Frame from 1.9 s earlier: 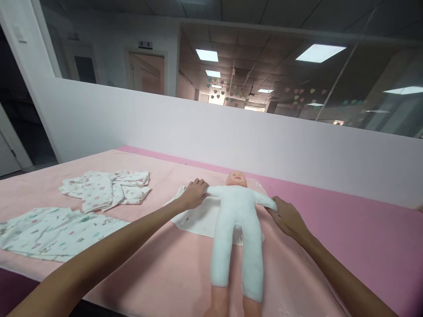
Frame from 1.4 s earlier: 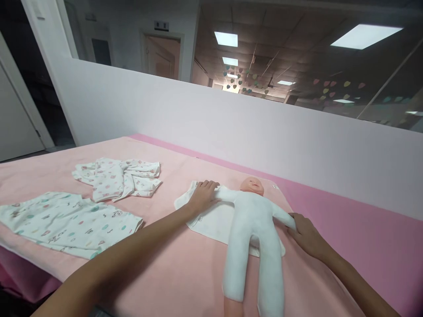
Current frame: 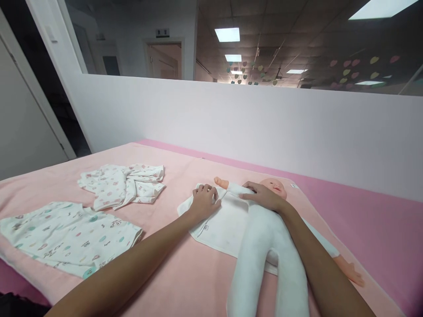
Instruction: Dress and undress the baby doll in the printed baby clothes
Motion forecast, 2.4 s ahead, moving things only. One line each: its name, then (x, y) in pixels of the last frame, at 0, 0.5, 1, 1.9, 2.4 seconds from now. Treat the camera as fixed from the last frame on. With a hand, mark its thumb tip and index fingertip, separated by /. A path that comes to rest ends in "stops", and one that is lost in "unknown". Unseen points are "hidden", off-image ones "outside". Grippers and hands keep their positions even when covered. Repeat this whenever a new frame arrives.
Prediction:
baby doll with white cloth body: (268, 231) (265, 229) (266, 229) (265, 223) (250, 212)
white printed baby shirt: (227, 225) (225, 223) (226, 223) (223, 223) (215, 214)
left hand: (219, 200)/(215, 198) (210, 186)/(210, 190) (211, 186)/(210, 187) (194, 185)/(195, 185) (197, 191)/(199, 189)
right hand: (241, 194)/(240, 192) (239, 198)/(237, 198) (241, 187)/(241, 187) (287, 215)/(279, 205) (272, 213)/(269, 197)

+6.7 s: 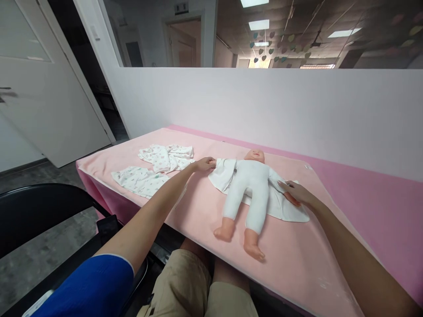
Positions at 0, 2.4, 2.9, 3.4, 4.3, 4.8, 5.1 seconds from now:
white printed baby shirt: (248, 182) (249, 187) (248, 188) (249, 187) (271, 198) stops
right hand: (279, 182)/(283, 189) (285, 189)/(285, 190) stops

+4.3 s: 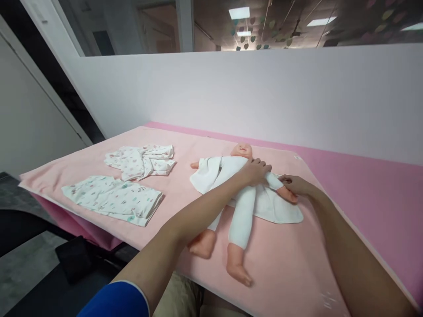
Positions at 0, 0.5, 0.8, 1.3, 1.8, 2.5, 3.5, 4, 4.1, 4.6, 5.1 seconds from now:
baby doll with white cloth body: (235, 171) (236, 181) (236, 181) (231, 182) (229, 180) (233, 179) (237, 177) stops
white printed baby shirt: (259, 199) (259, 199) (260, 198) (257, 192) (260, 193) (237, 179) (237, 179) (237, 179) (237, 179) (238, 177) (238, 172)
left hand: (266, 180)/(266, 171) (264, 162)/(262, 157) (266, 164)/(268, 153) (258, 167)/(261, 159) (264, 175)/(260, 165) (203, 159)/(207, 155) (201, 163)/(202, 161) (200, 176)/(193, 173) (203, 175)/(195, 175) (202, 162)/(202, 164) (217, 189)/(216, 176)

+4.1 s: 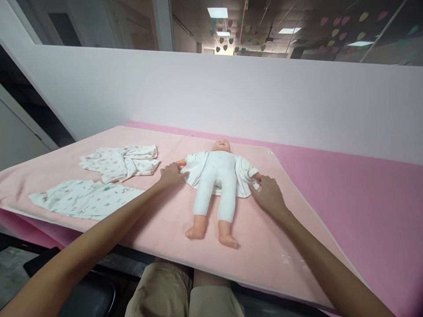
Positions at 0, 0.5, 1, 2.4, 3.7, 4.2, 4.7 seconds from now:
left hand: (188, 171)/(180, 172) (186, 159)/(187, 161) (202, 182)/(200, 171) (216, 147)/(216, 151) unknown
right hand: (252, 184)/(256, 182) (256, 165)/(254, 170) (231, 187)/(233, 180) (209, 166)/(215, 169) (250, 178)/(255, 168) (257, 173)/(253, 163) (251, 172)/(250, 164)

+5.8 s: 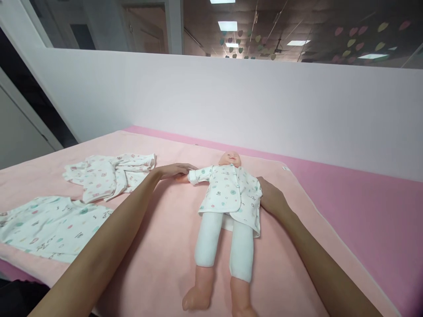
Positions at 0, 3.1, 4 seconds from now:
left hand: (190, 173)/(198, 171) (181, 176)/(185, 174) (210, 202)/(205, 189)
right hand: (253, 187)/(253, 188) (287, 202)/(283, 196) (261, 220)/(263, 215)

